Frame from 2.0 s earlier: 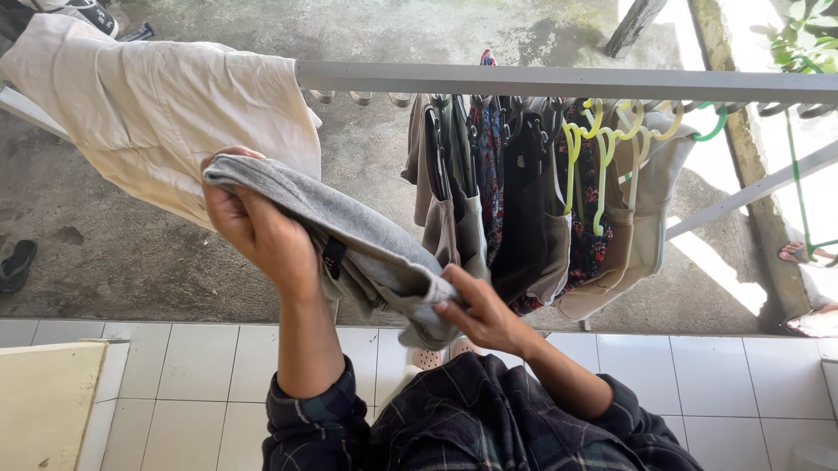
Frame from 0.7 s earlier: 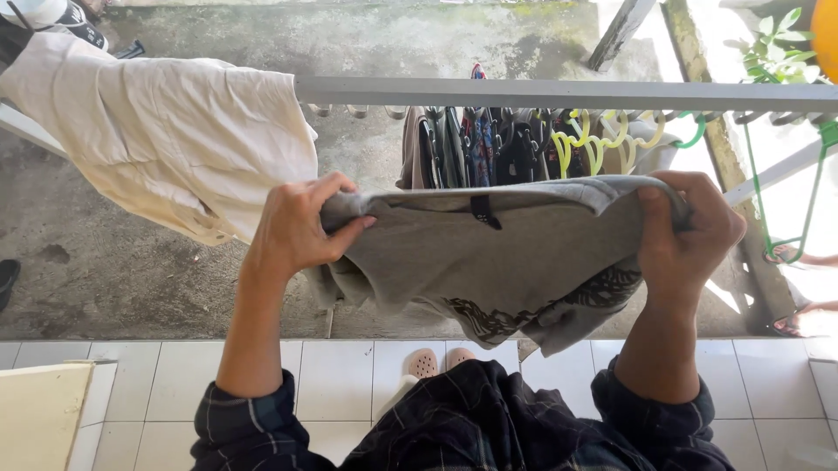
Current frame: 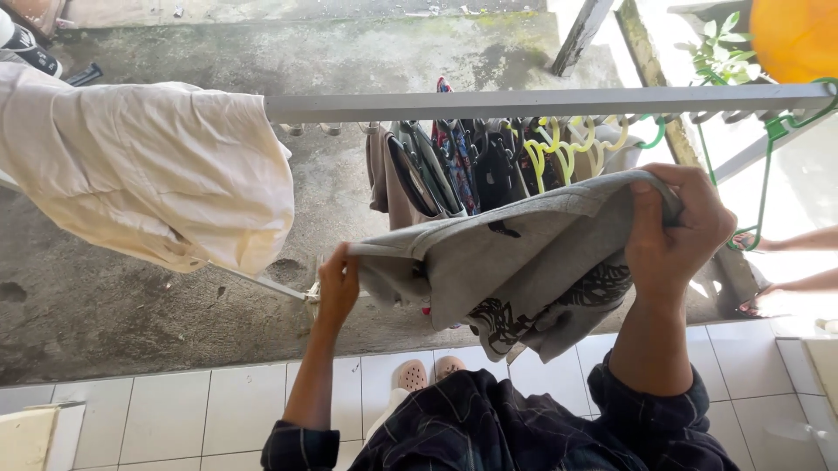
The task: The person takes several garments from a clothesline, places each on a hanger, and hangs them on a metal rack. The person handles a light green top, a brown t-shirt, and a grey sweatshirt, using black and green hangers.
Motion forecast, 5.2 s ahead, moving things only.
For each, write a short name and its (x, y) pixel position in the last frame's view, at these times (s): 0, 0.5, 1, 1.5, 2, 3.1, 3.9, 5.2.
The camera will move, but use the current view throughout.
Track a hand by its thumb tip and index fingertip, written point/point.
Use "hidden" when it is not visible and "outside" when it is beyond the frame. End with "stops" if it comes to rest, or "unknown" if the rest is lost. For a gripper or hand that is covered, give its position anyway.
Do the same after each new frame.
grey printed sweatshirt: (524, 262) (444, 181) (439, 174) (437, 188) (467, 187) (481, 178) (494, 185) (478, 186)
green plastic hanger: (757, 160) (757, 160) (757, 160) (757, 160) (757, 160) (757, 160) (820, 118) (773, 188)
left hand: (354, 249)/(363, 259) (252, 50)/(210, 81) (297, 41)/(241, 63) (332, 60)/(306, 85) (410, 61)/(386, 101) (444, 44)/(408, 109) (495, 105)/(468, 91) (489, 84)/(465, 88)
right hand: (646, 178)/(645, 175) (690, 47)/(689, 59) (552, 52)/(578, 66) (549, 67)/(551, 78) (561, 51)/(567, 66) (649, 135)/(653, 129) (752, 163)/(752, 157) (804, 290)/(790, 268)

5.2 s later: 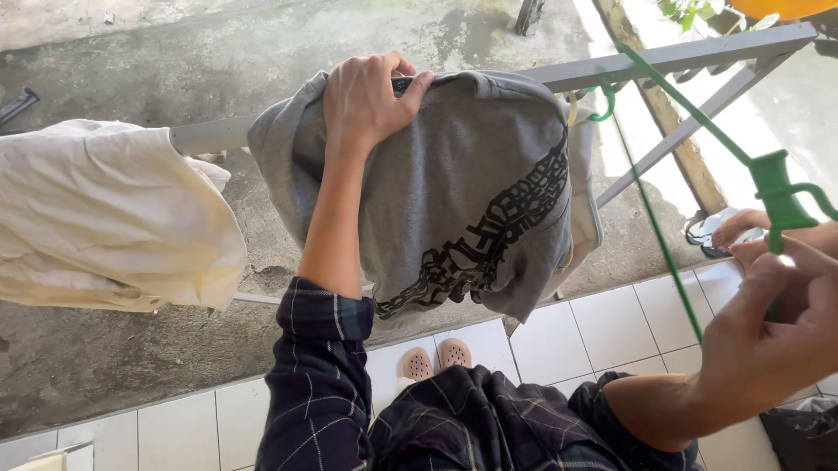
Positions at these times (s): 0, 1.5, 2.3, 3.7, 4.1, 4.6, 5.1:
grey printed sweatshirt: (439, 183) (423, 234) (403, 275) (331, 315) (352, 317) (327, 325) (344, 321)
green plastic hanger: (733, 190) (388, 94) (365, 170) (409, 206) (462, 193) (367, 288) (370, 268)
left hand: (432, 73)/(409, 79) (377, 146)/(337, 127) (319, 280)/(337, 274) (268, 257)/(288, 260) (325, 257)/(355, 260) (243, 259)/(267, 261) (195, 272)/(213, 299)
right hand: (782, 266)/(765, 243) (459, 117)/(470, 112) (427, 193)/(435, 196) (490, 227)/(454, 216) (515, 243)/(489, 214) (431, 296)/(410, 280) (431, 265)/(403, 252)

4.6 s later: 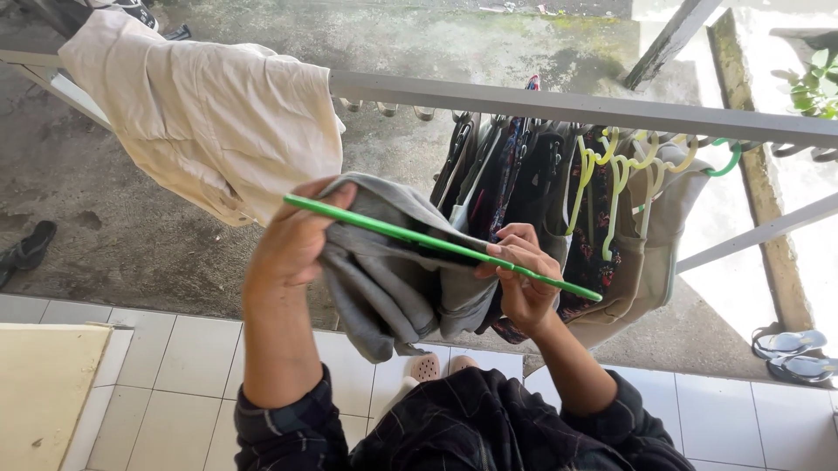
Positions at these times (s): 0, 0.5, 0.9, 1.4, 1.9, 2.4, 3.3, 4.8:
grey printed sweatshirt: (399, 268) (416, 268) (422, 276) (424, 283) (447, 296) (459, 289) (425, 288) (325, 273)
green plastic hanger: (445, 247) (453, 230) (445, 238) (446, 238) (462, 227) (475, 219) (439, 227) (245, 209)
left hand: (347, 190)/(364, 200) (311, 186)/(315, 214) (300, 226)/(325, 231) (323, 221)/(343, 221) (400, 277)/(391, 246) (364, 238)/(367, 238) (362, 246)/(352, 242) (174, 228)/(173, 232)
right hand: (502, 270)/(486, 251) (512, 242)/(489, 225) (501, 244)/(481, 228) (494, 246)/(481, 238) (490, 236)/(482, 235) (508, 225)/(501, 232) (531, 232)/(511, 219) (451, 234)/(453, 212)

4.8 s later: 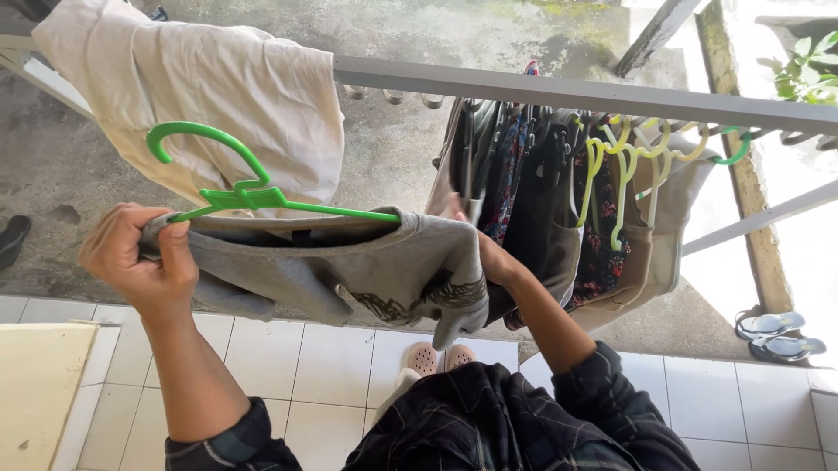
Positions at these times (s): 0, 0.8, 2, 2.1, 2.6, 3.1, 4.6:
grey printed sweatshirt: (334, 264) (389, 261) (423, 285) (424, 278) (449, 257) (438, 244) (422, 253)
green plastic hanger: (249, 199) (331, 192) (431, 228) (448, 218) (514, 180) (481, 164) (437, 152)
left hand: (177, 220)/(174, 224) (271, 199)/(261, 207) (340, 224)/(332, 207) (341, 234)/(325, 228) (291, 250)/(285, 255) (301, 244)/(297, 232) (445, 130)/(419, 95)
right hand: (460, 222)/(458, 200) (476, 243)/(477, 229) (475, 264)/(472, 266) (488, 257)/(482, 257) (547, 225)/(544, 231) (506, 213)/(497, 222) (423, 201)/(429, 194)

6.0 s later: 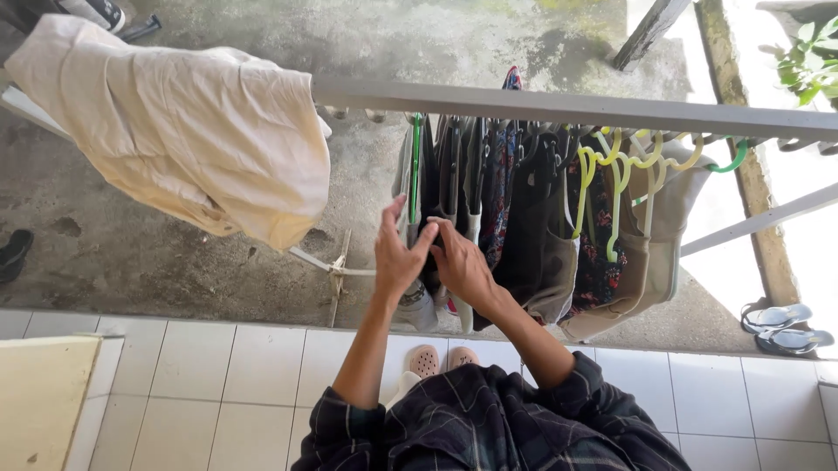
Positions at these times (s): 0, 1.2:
left hand: (435, 223)/(405, 198) (387, 250)/(368, 234)
right hand: (433, 247)/(429, 220) (460, 248)/(459, 227)

